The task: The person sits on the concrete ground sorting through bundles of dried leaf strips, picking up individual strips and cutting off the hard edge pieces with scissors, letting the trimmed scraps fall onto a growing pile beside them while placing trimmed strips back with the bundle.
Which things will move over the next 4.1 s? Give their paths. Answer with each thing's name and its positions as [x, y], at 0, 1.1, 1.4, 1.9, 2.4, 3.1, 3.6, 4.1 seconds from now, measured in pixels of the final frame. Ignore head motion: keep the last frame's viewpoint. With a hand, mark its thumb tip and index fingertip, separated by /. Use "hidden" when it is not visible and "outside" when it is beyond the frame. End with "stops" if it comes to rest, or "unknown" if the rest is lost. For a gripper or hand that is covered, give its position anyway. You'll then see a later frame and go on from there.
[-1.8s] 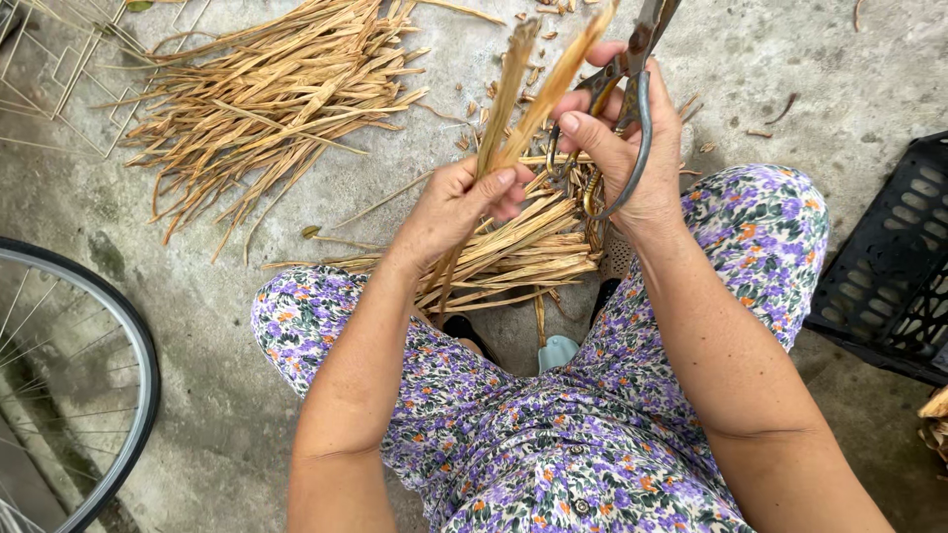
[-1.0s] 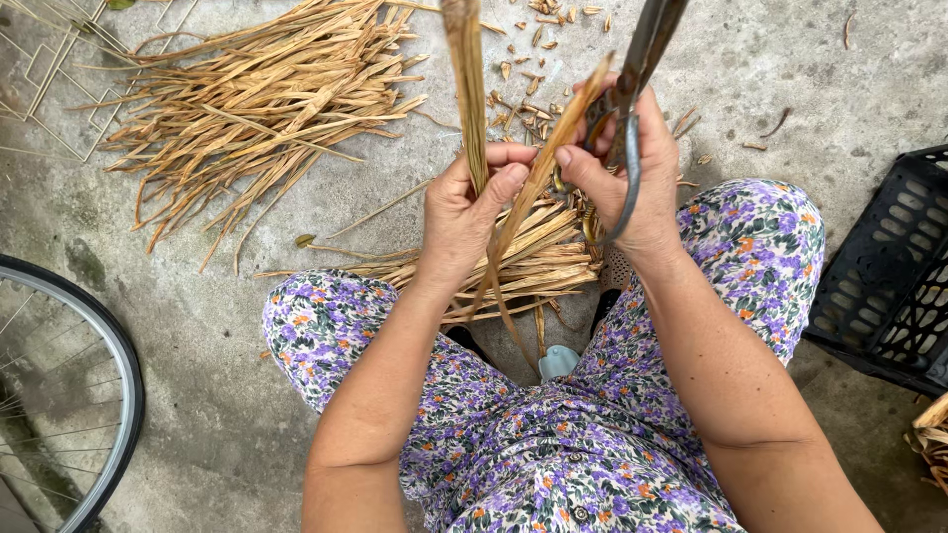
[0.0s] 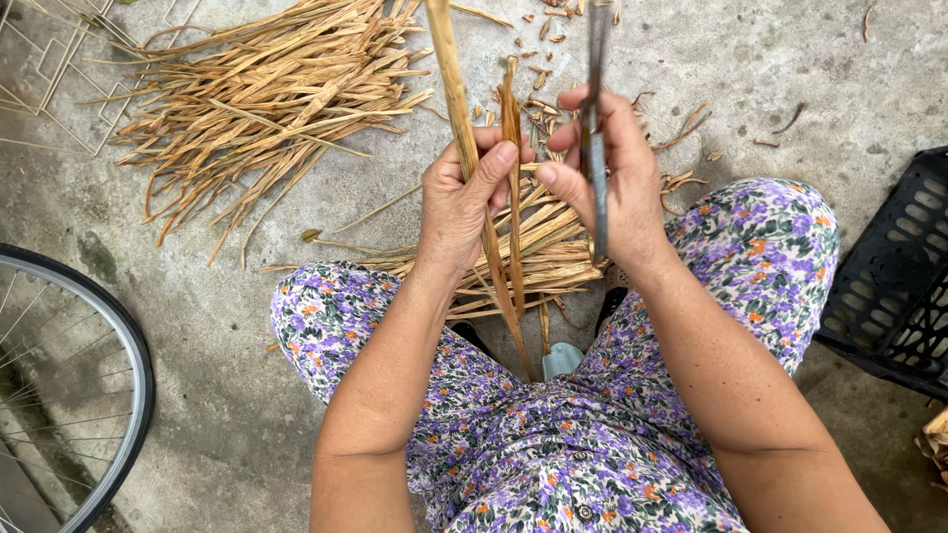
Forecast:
metal scissors: [594, 118] [560, 130] [613, 102] [649, 97] [597, 117] [624, 105] [537, 150] [531, 154]
small bunch of dried leaf strips: [489, 185] [486, 184] [534, 159] [518, 209] [518, 202] [530, 211] [491, 191] [486, 200]
left hand: [508, 148]/[513, 140] [500, 137]/[502, 134] [544, 166]/[529, 155] [477, 125]/[494, 140] [529, 157]/[533, 147] [553, 169]/[549, 157] [485, 124]/[482, 117] [489, 130]/[487, 129]
right hand: [532, 171]/[567, 101] [520, 178]/[539, 141] [547, 148]/[580, 99] [576, 134]/[604, 79] [543, 165]/[562, 109] [553, 139]/[586, 94] [500, 212]/[536, 128] [497, 215]/[531, 137]

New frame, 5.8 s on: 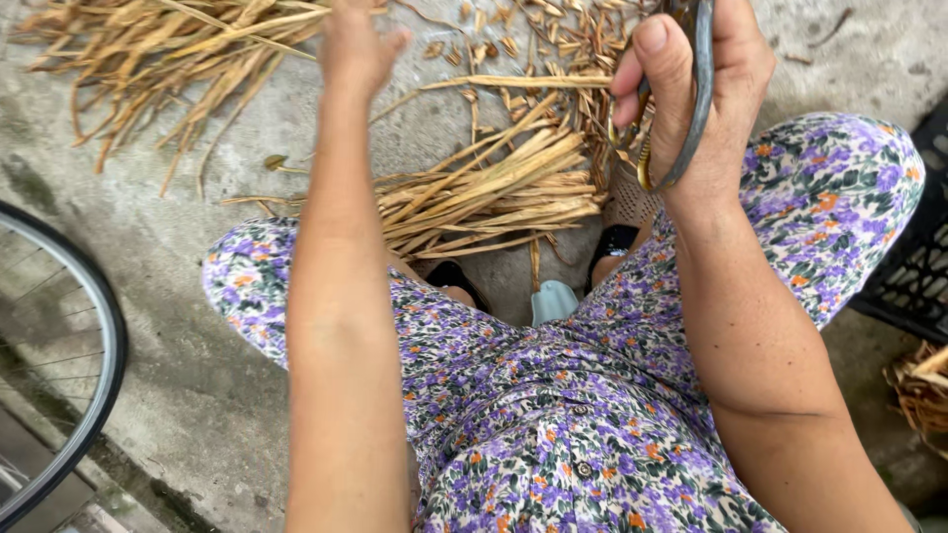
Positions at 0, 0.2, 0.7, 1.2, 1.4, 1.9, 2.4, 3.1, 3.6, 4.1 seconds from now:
metal scissors: [678, 52] [697, 62] [735, 71] [725, 67] [729, 65] outside outside outside [650, 1] [535, 82]
small bunch of dried leaf strips: hidden hidden hidden [490, 144] [483, 138] [493, 38] [518, 101] [502, 97] [487, 93] [459, 66]
left hand: [424, 60]/[401, 27] [480, 125]/[467, 99] [519, 124]/[534, 79] [516, 156]/[501, 139] [502, 141]/[496, 127] [517, 52]/[520, 26] [536, 96]/[551, 76] [536, 103]/[541, 89] [528, 91]/[524, 55] [494, 58]/[486, 32]
right hand: [653, 20]/[645, 24] [684, 32]/[665, 32] [716, 63]/[695, 55] [702, 56]/[685, 51] [713, 49]/[692, 47] [629, 27]/outside [602, 46]/outside [584, 58]/outside [562, 63]/outside [494, 150]/[545, 58]

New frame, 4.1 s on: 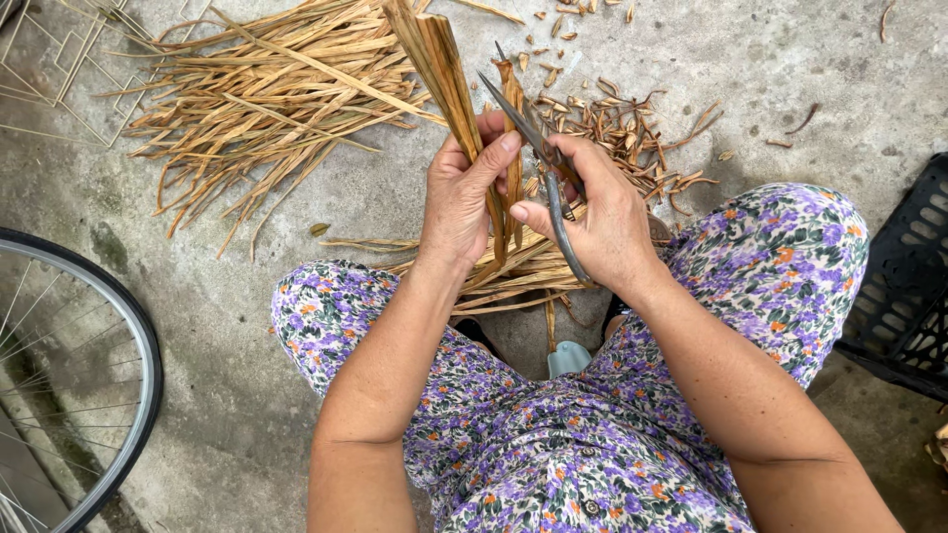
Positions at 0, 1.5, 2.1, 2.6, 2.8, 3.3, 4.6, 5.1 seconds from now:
metal scissors: [545, 160] [575, 168] [620, 112] [620, 111] [614, 111] [552, 156] [567, 134] [626, 111]
small bunch of dried leaf strips: [481, 148] [466, 157] [522, 169] [518, 172] [514, 176] [478, 162] [493, 167] [535, 175]
left hand: [510, 142]/[504, 123] [493, 150]/[497, 137] [550, 169]/[549, 130] [526, 154]/[541, 144] [534, 169]/[534, 154] [493, 137]/[489, 118] [506, 145]/[511, 131] [550, 173]/[547, 167]
right hand: [511, 214]/[554, 141] [555, 210]/[555, 165] [561, 154]/[595, 94] [565, 153]/[592, 101] [560, 158]/[584, 104] [515, 206]/[552, 131] [528, 184]/[546, 135] [566, 139]/[606, 90]

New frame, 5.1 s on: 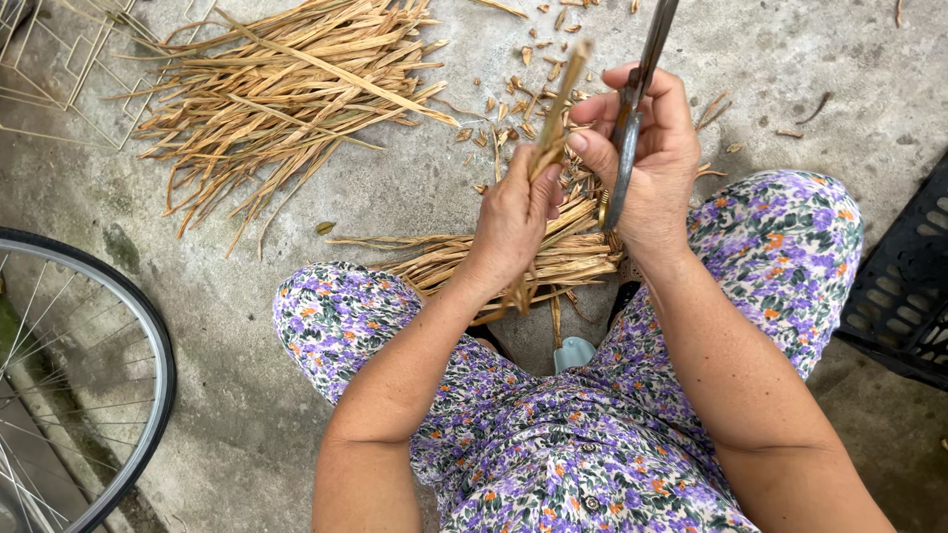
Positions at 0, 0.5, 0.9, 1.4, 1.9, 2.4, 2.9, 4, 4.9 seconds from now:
metal scissors: [630, 104] [657, 93] [656, 90] [620, 107] [582, 125] [532, 157] [537, 162] [651, 116] [688, 157]
small bunch of dried leaf strips: [539, 170] [548, 189] [530, 184] [489, 201] [504, 188] [488, 177] [490, 177] hidden hidden
left hand: [554, 168]/[551, 162] [563, 183]/[581, 186] [532, 157]/[556, 170] [482, 120]/[484, 118] [517, 139]/[515, 130] [484, 127]/[483, 117] [493, 125]/[491, 116] [158, 42]/[135, 51] [546, 247]/[537, 225]
right hand: [569, 134]/[609, 83] [595, 116]/[618, 74] [584, 127]/[614, 75] [559, 154]/[589, 101] [534, 179]/[563, 108] [504, 213]/[538, 137] [512, 205]/[518, 149] [622, 119]/[616, 110] [671, 129]/[659, 124]

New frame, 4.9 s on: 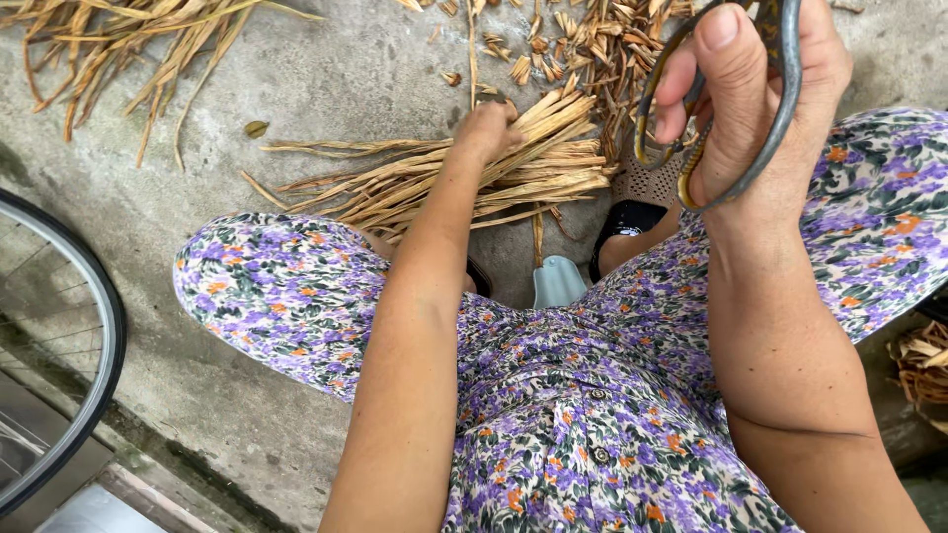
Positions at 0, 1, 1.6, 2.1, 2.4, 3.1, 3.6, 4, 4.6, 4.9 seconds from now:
metal scissors: [733, 67] outside outside [572, 40] outside outside outside [574, 16] [537, 34] [531, 31]
small bunch of dried leaf strips: [481, 136] [440, 25] [461, 17] [402, 0] [440, 29] [521, 76] [500, 76] [469, 50] [467, 54] [458, 54]
left hand: [526, 142]/[516, 114] outside [504, 29]/outside outside [476, 14]/outside [541, 97]/[555, 47] [533, 62]/[540, 41] [492, 18]/[490, 2] [491, 15]/[489, 9] [471, 6]/outside
right hand: [721, 25]/[700, 9] outside [602, 5]/outside [539, 104]/[546, 52] [560, 55]/outside [616, 1]/outside [590, 16]/outside [516, 84]/outside [491, 109]/[553, 5] [483, 117]/[548, 4]

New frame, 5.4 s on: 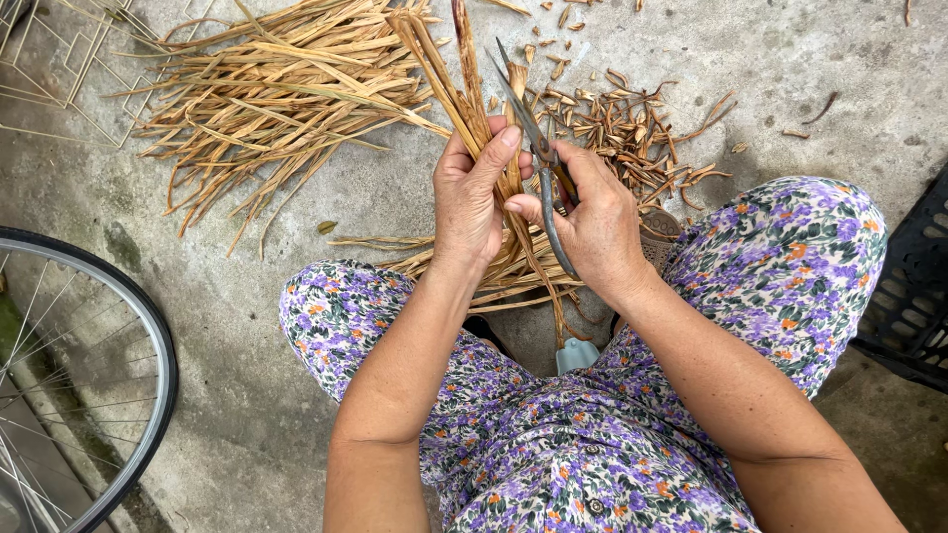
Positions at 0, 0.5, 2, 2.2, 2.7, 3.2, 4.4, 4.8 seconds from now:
metal scissors: [542, 157] [591, 119] [618, 108] [618, 109] [611, 113] [535, 157] [586, 126] [617, 108]
small bunch of dried leaf strips: [496, 166] [501, 167] [521, 181] [517, 181] [508, 175] [473, 158] [534, 168] [539, 169]
left hand: [509, 136]/[502, 122] [512, 142]/[512, 128] [561, 175]/[544, 147] [556, 170]/[546, 153] [540, 157]/[544, 156] [494, 131]/[497, 133] [558, 185]/[549, 156] [560, 176]/[572, 145]
right hand: [506, 207]/[552, 141] [538, 169]/[561, 128] [560, 150]/[595, 96] [559, 151]/[595, 95] [552, 157]/[588, 97] [507, 212]/[545, 137] [544, 165]/[573, 111] [570, 144]/[599, 96]

